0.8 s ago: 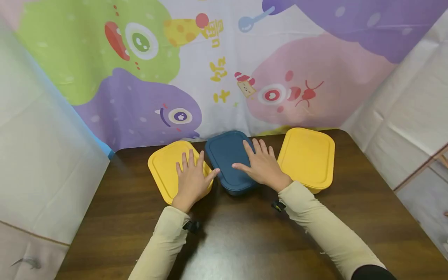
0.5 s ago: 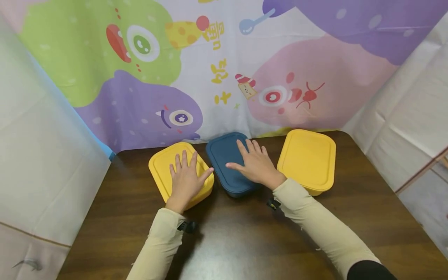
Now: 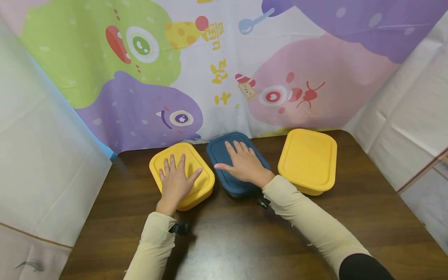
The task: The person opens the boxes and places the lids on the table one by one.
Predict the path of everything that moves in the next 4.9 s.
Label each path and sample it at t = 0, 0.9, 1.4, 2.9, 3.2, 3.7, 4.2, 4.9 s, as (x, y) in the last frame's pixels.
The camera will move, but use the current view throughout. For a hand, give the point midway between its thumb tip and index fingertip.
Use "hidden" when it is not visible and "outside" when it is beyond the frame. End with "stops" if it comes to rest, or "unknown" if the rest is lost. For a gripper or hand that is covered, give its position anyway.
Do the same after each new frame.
yellow plastic box base: (195, 202) (195, 202) (195, 202) (193, 204) (193, 204) (192, 205) (189, 208) (185, 211)
left hand: (192, 160) (175, 167) (169, 171) (160, 177) (160, 177) (160, 177) (157, 175) (156, 174)

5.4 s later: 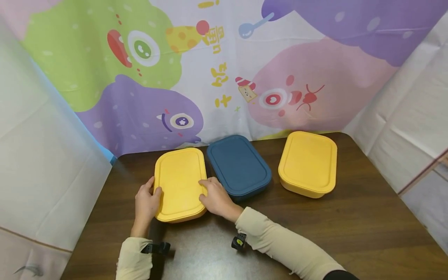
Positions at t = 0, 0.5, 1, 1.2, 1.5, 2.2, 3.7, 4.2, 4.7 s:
left hand: (157, 179) (159, 181) (160, 182) (160, 182) (160, 182) (161, 183) (187, 196) (194, 205) (191, 203)
right hand: (199, 185) (201, 188) (202, 189) (202, 189) (201, 189) (203, 187) (203, 198) stops

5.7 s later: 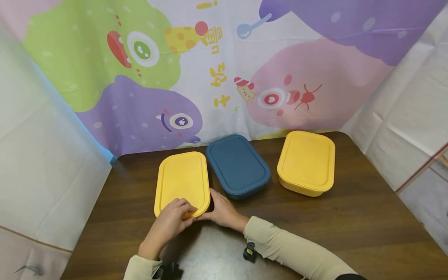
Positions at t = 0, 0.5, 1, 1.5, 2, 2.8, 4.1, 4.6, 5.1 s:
yellow plastic lid: (183, 184) (182, 185) (182, 184) (180, 182) (178, 179) (172, 169) (155, 163) (151, 167) (146, 169)
yellow plastic box base: hidden hidden hidden (197, 212) (194, 207) (184, 191) (179, 187) (176, 187) (174, 187)
left hand: (195, 212) (195, 212) (194, 212) (191, 206) (188, 199) (174, 189) (143, 186) (139, 186) (134, 185)

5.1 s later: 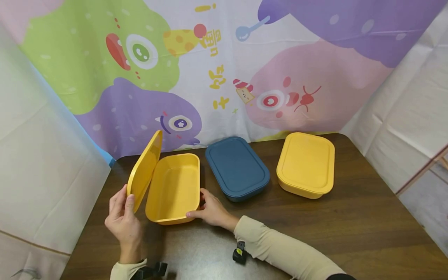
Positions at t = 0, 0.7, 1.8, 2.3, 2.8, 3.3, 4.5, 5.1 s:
yellow plastic lid: (145, 171) (140, 172) (132, 171) (127, 173) (128, 176) (130, 177) (126, 181) (124, 184)
left hand: (133, 188) (127, 187) (114, 186) (105, 188) (106, 189) (109, 189) (108, 193) (104, 201)

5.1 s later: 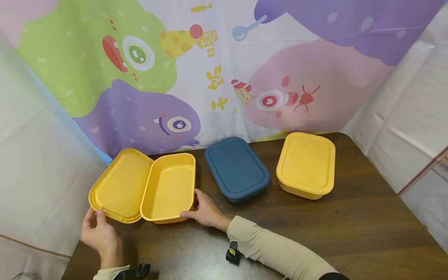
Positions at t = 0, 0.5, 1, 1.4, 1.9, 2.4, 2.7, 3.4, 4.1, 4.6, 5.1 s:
yellow plastic lid: (122, 186) (121, 188) (121, 192) (122, 194) (123, 197) stops
left hand: (103, 203) (104, 209) (103, 216) (105, 220) (107, 224) (107, 226) (109, 227) (104, 217) (116, 199) (132, 186) (148, 178)
right hand: (187, 197) (185, 198) (184, 198) (184, 198) (183, 197) (181, 198) (182, 198) (185, 195) (182, 192) (183, 187) (188, 179)

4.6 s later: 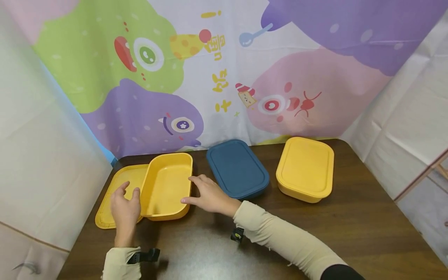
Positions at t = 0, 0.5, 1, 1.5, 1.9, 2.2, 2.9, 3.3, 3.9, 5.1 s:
left hand: (135, 184) (151, 176) (164, 170) (175, 168) (184, 166) (191, 166) (204, 168) (210, 171) (215, 174) (219, 179)
right hand: (185, 186) (190, 178) (197, 169) (204, 163) (211, 160) (216, 160) (228, 159) (234, 160) (241, 161) (254, 165)

